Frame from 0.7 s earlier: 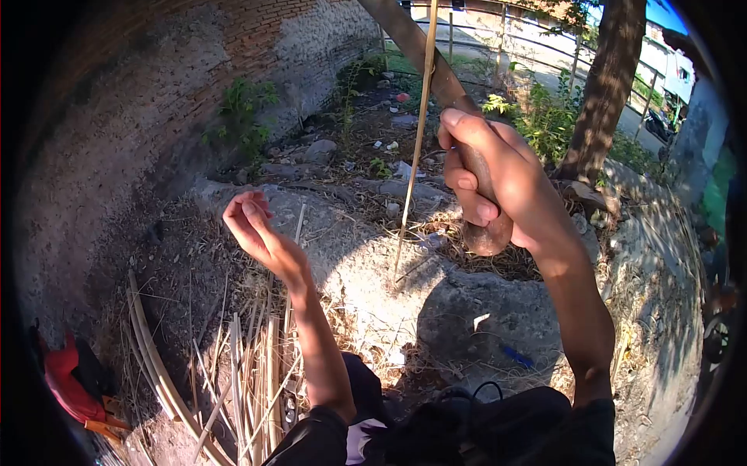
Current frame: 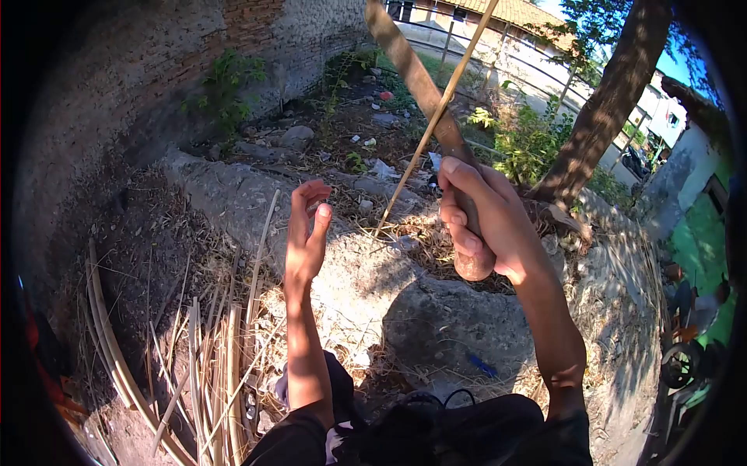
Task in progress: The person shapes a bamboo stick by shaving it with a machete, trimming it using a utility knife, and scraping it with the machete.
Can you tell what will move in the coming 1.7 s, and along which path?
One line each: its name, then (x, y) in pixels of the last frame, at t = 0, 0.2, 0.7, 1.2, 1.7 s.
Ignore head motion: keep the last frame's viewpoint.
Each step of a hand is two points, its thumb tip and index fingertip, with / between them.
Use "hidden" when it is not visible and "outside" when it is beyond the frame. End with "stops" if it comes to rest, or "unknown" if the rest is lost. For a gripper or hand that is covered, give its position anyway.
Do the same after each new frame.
machete with wooden handle: (434, 111) (459, 101) (477, 86) (470, 101) (508, 193)
thin bamboo stick: (437, 116) (437, 110) (441, 100) (445, 285) (382, 349)
left hand: (325, 202)/(320, 184) (320, 206)/(314, 182) (389, 241)/(355, 188) (437, 246)/(439, 232) (380, 307)/(362, 301)
right hand: (455, 153)/(448, 182) (469, 139)/(458, 173) (504, 102)/(485, 134) (514, 120)/(490, 159) (506, 213)/(501, 229)

